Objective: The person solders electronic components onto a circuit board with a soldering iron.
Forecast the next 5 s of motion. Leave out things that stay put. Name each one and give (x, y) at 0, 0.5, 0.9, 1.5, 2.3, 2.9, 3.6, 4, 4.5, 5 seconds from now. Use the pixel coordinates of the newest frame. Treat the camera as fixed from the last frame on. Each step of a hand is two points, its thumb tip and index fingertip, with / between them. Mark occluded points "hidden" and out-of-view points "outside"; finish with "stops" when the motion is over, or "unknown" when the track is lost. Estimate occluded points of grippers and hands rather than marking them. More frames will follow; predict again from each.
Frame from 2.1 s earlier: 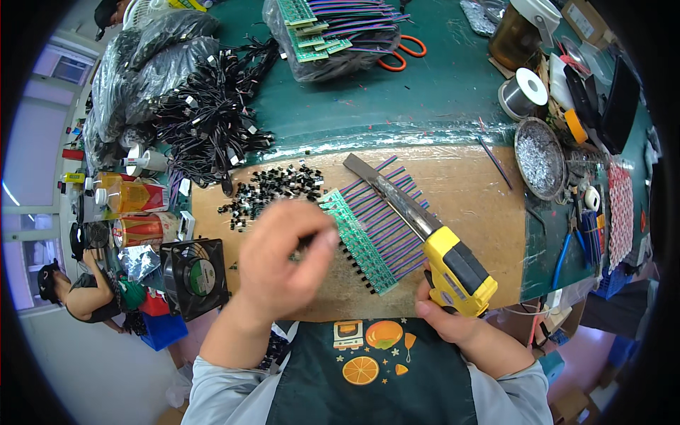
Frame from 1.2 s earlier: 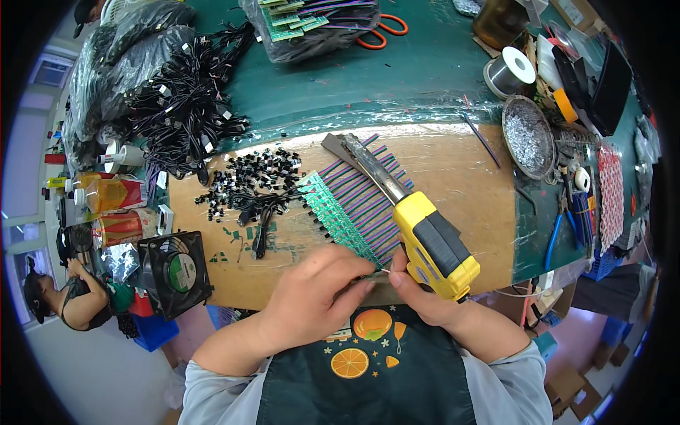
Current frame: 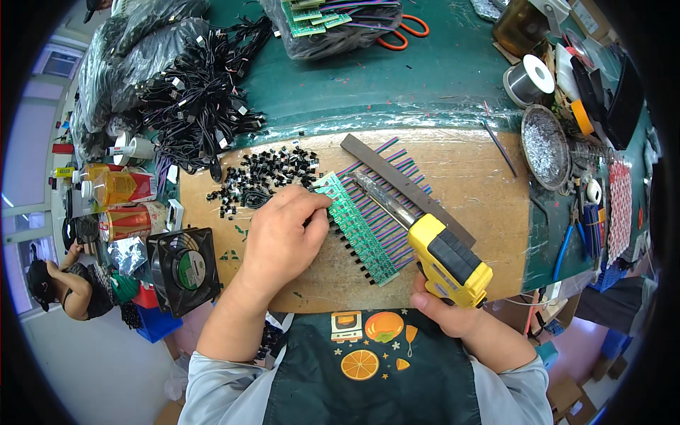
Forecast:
yellow soldering gun: (435, 244) (429, 247) (422, 250) (420, 247) (432, 249) (433, 250) (425, 252) (431, 253) (431, 252) (442, 250)
right hand: (410, 300)/(415, 291) (408, 305)/(417, 289) (408, 304)/(414, 287) (409, 300)/(412, 278) (418, 304)/(420, 276) (418, 305)/(421, 279) (414, 304)/(417, 284) (414, 306)/(416, 285) (417, 307)/(418, 272) (420, 303)/(422, 264)

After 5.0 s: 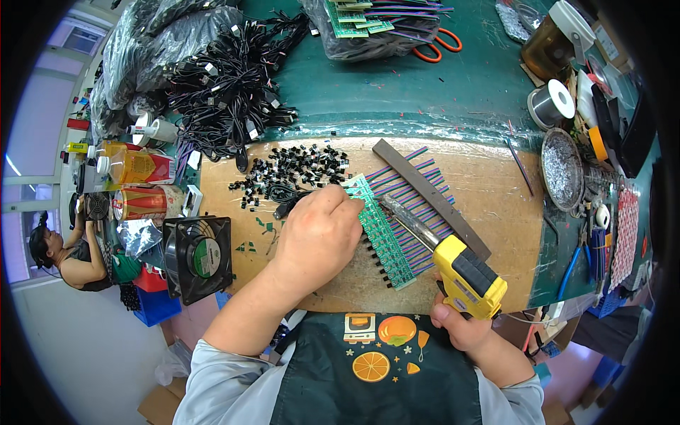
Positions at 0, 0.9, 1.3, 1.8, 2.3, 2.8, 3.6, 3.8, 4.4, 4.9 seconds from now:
yellow soldering gun: (457, 260) (461, 259) (465, 257) (464, 257) (469, 256) (482, 239) (409, 269) (408, 268) (380, 275) (463, 260)
bundled black USB cable: hidden hidden (235, 89) (245, 125) (249, 118) (371, 269) (375, 315) (375, 313) (360, 318) (359, 226)
left hand: (351, 214)/(359, 206) (312, 160)/(309, 153) (238, 88)/(223, 72) (251, 124)/(240, 116) (263, 133)/(251, 138) (363, 280)/(356, 278) (391, 325)/(393, 305) (391, 323)/(396, 310) (356, 311)/(367, 306) (350, 229)/(353, 224)
right hand: (432, 311)/(437, 273) (432, 310)/(438, 271) (436, 306)/(442, 267) (435, 309)/(442, 270) (436, 308)/(442, 267) (427, 297)/(439, 268) (406, 314)/(409, 290) (406, 316)/(408, 279) (391, 323)/(399, 268) (437, 317)/(442, 299)

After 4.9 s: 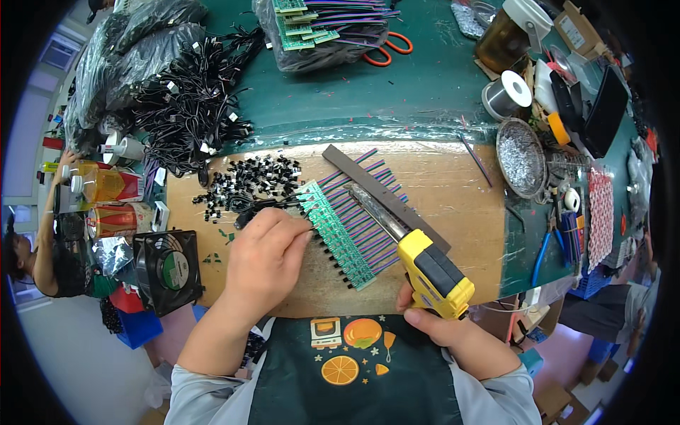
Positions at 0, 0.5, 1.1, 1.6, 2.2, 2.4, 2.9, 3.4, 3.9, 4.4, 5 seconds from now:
yellow soldering gun: (421, 256) (405, 267) (402, 265) (399, 262) (411, 259) (415, 260) (417, 261) (407, 268) (405, 267) (405, 269) (416, 261)
bundled black USB cable: (311, 231) (307, 226) (291, 219) (294, 218) (296, 218) (296, 218) (306, 224) (306, 227) (306, 227) (307, 227) (282, 217)
left hand: (303, 234)/(305, 228) (302, 218)/(303, 213) (305, 216)/(303, 211) (305, 216)/(303, 211) (305, 215)/(302, 212) (305, 216)/(302, 211) (306, 215)/(308, 210) stops
right hand: (400, 314)/(403, 297) (393, 324)/(393, 293) (392, 317)/(395, 291) (391, 310)/(396, 294) (399, 312)/(399, 273) (402, 314)/(401, 273) (404, 315)/(403, 275) (397, 318)/(397, 300) (395, 316)/(396, 299) (395, 317)/(396, 297) (400, 314)/(400, 277)

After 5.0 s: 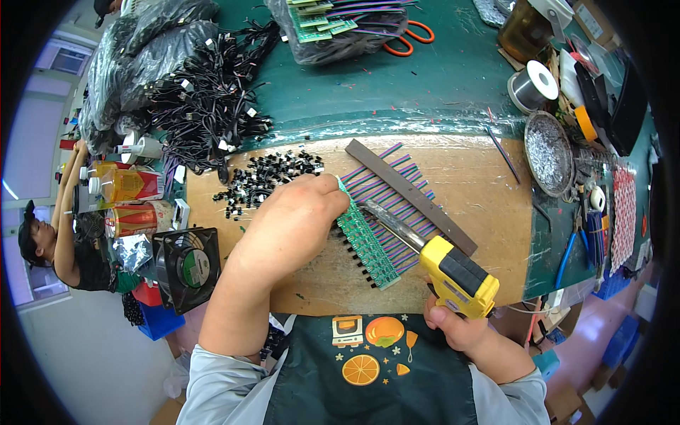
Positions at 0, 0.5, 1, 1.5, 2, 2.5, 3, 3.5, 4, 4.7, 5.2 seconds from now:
yellow soldering gun: (444, 260) (448, 259) (480, 256) (473, 257) (466, 262) (433, 253) (437, 265) (450, 254) (440, 263) (446, 261) (439, 267)
bundled black USB cable: (308, 214) (287, 205) (287, 205) (287, 205) (287, 205) (287, 205) (287, 205) hidden hidden hidden hidden
bundled black USB cable: hidden (229, 137) (277, 207) (300, 226) (334, 231) (386, 299) (388, 308) (311, 229) (334, 224) stops
left hand: (330, 212)/(336, 208) (233, 134)/(219, 123) (264, 224)/(256, 215) (316, 224)/(307, 210) (325, 235)/(329, 229) (375, 304)/(387, 295) (379, 314)/(384, 308) (328, 225)/(328, 220) (327, 221)/(331, 214) (327, 222)/(334, 214) (324, 223)/(336, 218)
right hand: (426, 315)/(427, 276) (430, 313)/(430, 274) (453, 309)/(450, 263) (444, 311)/(444, 266) (432, 317)/(438, 272) (398, 311)/(404, 276) (400, 311)/(403, 279) (416, 310)/(423, 292) (415, 320)/(419, 293) (417, 316)/(425, 302) (418, 320)/(427, 305)

